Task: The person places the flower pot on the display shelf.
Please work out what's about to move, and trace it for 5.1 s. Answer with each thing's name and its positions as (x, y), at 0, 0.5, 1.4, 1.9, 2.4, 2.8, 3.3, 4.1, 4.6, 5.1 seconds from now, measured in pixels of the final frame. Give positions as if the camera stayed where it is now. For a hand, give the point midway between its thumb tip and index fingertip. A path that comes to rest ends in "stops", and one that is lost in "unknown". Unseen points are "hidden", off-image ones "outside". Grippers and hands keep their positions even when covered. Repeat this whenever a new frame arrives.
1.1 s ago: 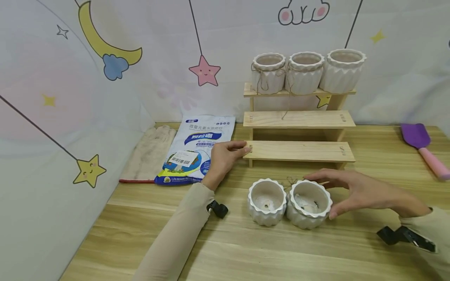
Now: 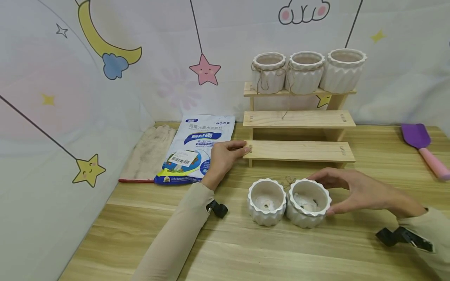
white ribbed flower pot with twine: (308, 203) (307, 202) (308, 203) (308, 202) (309, 194) (309, 182) (305, 150) (300, 119) (293, 114) (289, 112)
right hand: (311, 194) (311, 192) (309, 195) (308, 194) (310, 187) (311, 175) (308, 144) (301, 113) (293, 109) (289, 106)

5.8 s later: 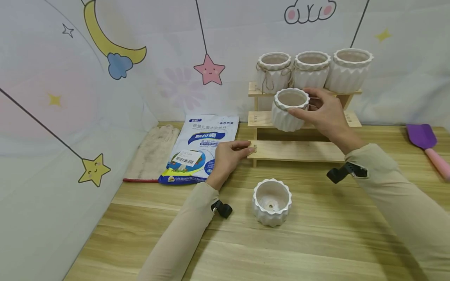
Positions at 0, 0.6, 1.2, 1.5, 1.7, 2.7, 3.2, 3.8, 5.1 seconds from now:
right hand: (291, 101) (290, 101) (304, 105) (303, 115) (298, 126) (276, 178) (272, 192) stops

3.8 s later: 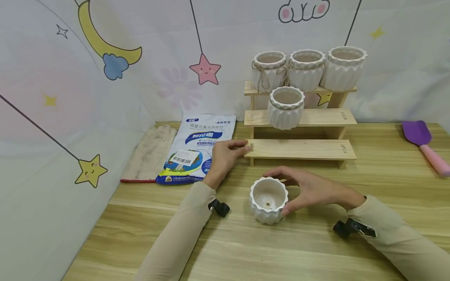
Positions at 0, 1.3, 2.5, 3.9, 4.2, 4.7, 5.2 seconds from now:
white ribbed ceramic flower pot: (269, 201) (270, 196) (287, 175) (327, 114) (329, 110) (326, 108) (324, 108)
right hand: (268, 191) (268, 189) (287, 170) (329, 110) (329, 103) (326, 102) (325, 101)

